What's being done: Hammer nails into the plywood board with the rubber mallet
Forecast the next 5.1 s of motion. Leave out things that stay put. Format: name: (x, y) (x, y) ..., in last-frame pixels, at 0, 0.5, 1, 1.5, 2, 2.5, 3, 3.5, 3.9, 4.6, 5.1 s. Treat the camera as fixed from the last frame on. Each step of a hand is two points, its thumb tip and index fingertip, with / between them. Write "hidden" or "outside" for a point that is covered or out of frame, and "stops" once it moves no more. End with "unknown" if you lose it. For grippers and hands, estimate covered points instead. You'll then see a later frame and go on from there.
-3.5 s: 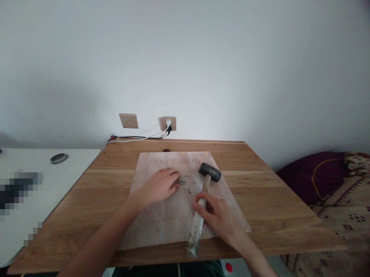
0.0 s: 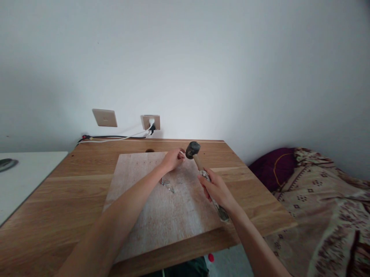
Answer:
rubber mallet with white handle: (205, 176) (205, 179) (206, 178) (201, 177) (195, 177) (194, 178) (196, 177) (193, 177) (188, 178) stops
left hand: (183, 160)/(186, 155) (181, 171)/(182, 166) (179, 165)/(183, 166) (176, 160)/(180, 160) (172, 160)/(177, 154) (167, 184)/(166, 183) (170, 157)/(171, 157) (170, 161)/(171, 160) (164, 164)/(165, 162) (157, 175)/(158, 178) (161, 160)/(167, 159)
right hand: (197, 175)/(200, 178) (198, 177)/(199, 178) (199, 177)/(202, 181) (194, 176)/(197, 180) (188, 177)/(190, 180) (187, 178)/(190, 180) (188, 176)/(192, 180) (185, 177)/(189, 180) (182, 178)/(183, 179) stops

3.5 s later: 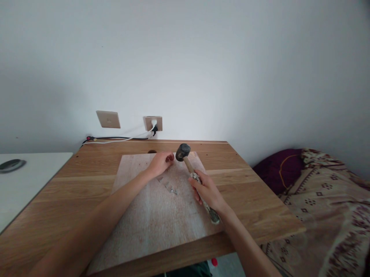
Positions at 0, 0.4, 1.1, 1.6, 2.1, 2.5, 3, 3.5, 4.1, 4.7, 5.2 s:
rubber mallet with white handle: (195, 178) (191, 179) (192, 179) (192, 178) (192, 179) (188, 179) (184, 180) (190, 179) (188, 178) (183, 178) (178, 179)
left hand: (173, 162)/(173, 162) (166, 165)/(167, 163) (160, 176)/(160, 179) (163, 161)/(169, 161) (164, 161)/(170, 162) (165, 162)/(167, 161) (165, 163)/(168, 155) (164, 186)/(170, 191) (156, 163)/(160, 162) (159, 163)/(161, 162) (153, 166)/(154, 160)
right hand: (187, 178)/(191, 182) (185, 180)/(185, 181) (185, 181)/(186, 182) (184, 179)/(186, 181) (184, 180)/(186, 182) (181, 180)/(184, 183) (178, 182)/(178, 183) (183, 179)/(184, 180) (180, 179)/(182, 182) (176, 180)/(179, 183) (172, 182)/(172, 182)

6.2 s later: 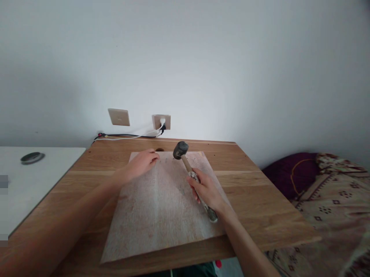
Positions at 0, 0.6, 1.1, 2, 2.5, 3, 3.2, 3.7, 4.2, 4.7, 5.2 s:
rubber mallet with white handle: (194, 177) (189, 177) (185, 176) (180, 178) (199, 175) (206, 199) (205, 198) (207, 199) (190, 185) (170, 176) (200, 169)
left hand: (157, 160)/(159, 163) (160, 159)/(162, 156) (161, 161)/(162, 160) (158, 164)/(163, 156) (172, 179)/(179, 180) (175, 182)/(178, 185) (158, 159)/(162, 158) (154, 159)/(157, 160) (154, 161)/(158, 157) (153, 163)/(156, 154) unknown
right hand: (186, 177)/(189, 180) (181, 179)/(184, 182) (177, 178)/(178, 179) (173, 180)/(171, 177) (192, 173)/(190, 169) (199, 200)/(197, 194) (197, 199)/(196, 194) (197, 196)/(197, 194) (180, 185)/(181, 182) (163, 178)/(163, 176) (193, 167)/(194, 166)

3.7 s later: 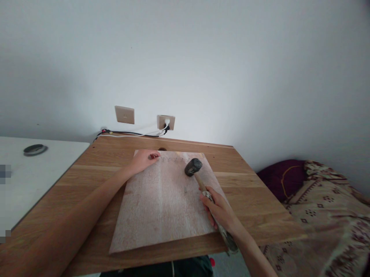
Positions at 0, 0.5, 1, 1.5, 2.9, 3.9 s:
rubber mallet with white handle: (208, 197) (193, 183) (174, 175) (203, 169) (171, 173) (180, 186)
right hand: (199, 194)/(198, 193) (184, 183)/(183, 180) (167, 176)/(167, 174) (197, 166)/(196, 166) (164, 174)/(165, 174) (174, 176)/(172, 176)

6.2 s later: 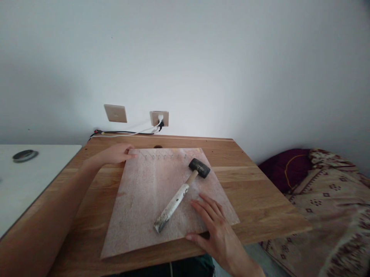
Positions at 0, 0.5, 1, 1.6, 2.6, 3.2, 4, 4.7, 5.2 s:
plywood board: (168, 191) (208, 185) (228, 180) (230, 183) (192, 191) (157, 188) stops
right hand: (188, 235)/(189, 204) (233, 222)/(232, 200) (294, 213)/(287, 210) (289, 210)/(289, 207) (257, 224)/(257, 212) (226, 207)/(221, 202) (221, 207)/(217, 203) (223, 213)/(218, 209) (220, 212)/(216, 212)

